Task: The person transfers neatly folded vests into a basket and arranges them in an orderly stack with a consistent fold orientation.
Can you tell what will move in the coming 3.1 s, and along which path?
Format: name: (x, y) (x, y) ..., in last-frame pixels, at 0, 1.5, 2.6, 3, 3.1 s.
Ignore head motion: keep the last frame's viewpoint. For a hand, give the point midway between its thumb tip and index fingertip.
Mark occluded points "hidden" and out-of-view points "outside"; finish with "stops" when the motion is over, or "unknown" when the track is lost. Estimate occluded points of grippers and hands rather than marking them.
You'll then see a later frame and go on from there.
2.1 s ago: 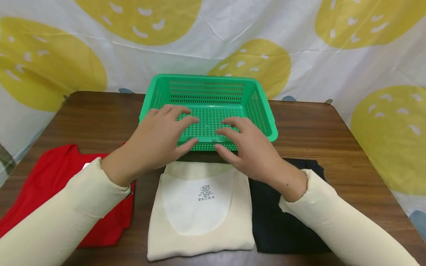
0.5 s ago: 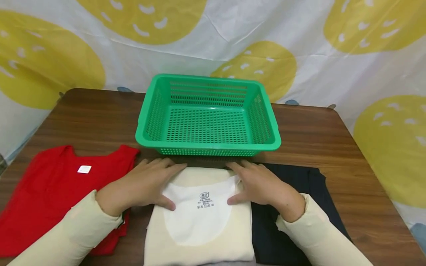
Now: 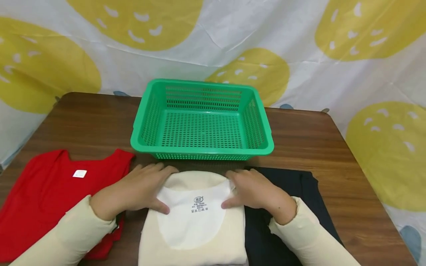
cream folded vest: (194, 219) (194, 218) (197, 215) (198, 208) (199, 206)
left hand: (174, 189) (172, 186) (168, 195) (169, 194) (170, 190)
right hand: (221, 191) (216, 184) (229, 193) (231, 186) (230, 179)

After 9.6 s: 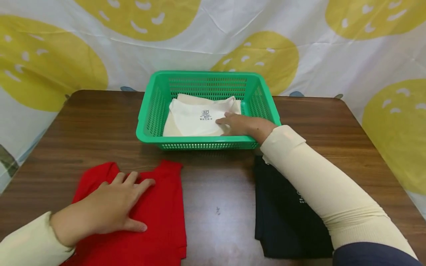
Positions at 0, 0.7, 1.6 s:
red folded vest: (128, 218) (168, 218) (189, 216)
left hand: (153, 201) (186, 199) (206, 196)

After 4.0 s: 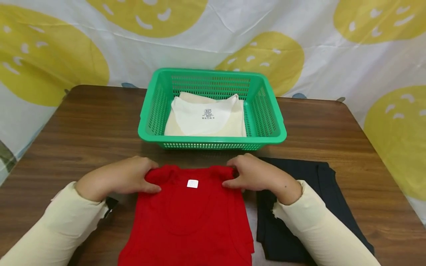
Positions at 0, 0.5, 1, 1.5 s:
left hand: (161, 183) (161, 181) (165, 194) (168, 191)
right hand: (222, 180) (219, 182) (218, 197) (224, 196)

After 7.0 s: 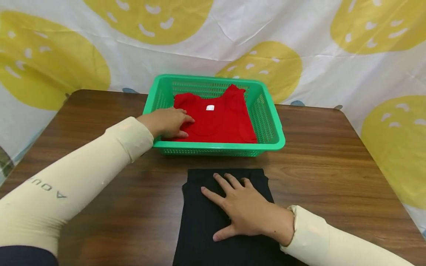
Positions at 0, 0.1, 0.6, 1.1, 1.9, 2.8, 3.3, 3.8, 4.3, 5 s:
black folded vest: (232, 219) (226, 220) (225, 221) (227, 221) (227, 219) (227, 220) (226, 220) (227, 221) (227, 220) (225, 210)
left hand: (188, 130) (188, 130) (191, 128) (202, 171) (194, 183) (192, 185) (189, 200) (183, 207) (191, 210) (194, 196)
right hand: (204, 206) (199, 207) (202, 207) (233, 184) (238, 181) (241, 189) (249, 199) (247, 199) (248, 198) (241, 188)

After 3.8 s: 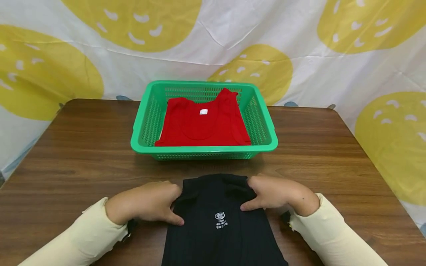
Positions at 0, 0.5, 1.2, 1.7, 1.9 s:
black folded vest: (220, 225) (220, 222) (217, 213) (208, 199) (206, 177)
left hand: (177, 212) (185, 215) (188, 200) (179, 183) (173, 162)
right hand: (242, 202) (243, 201) (235, 191) (232, 168) (234, 149)

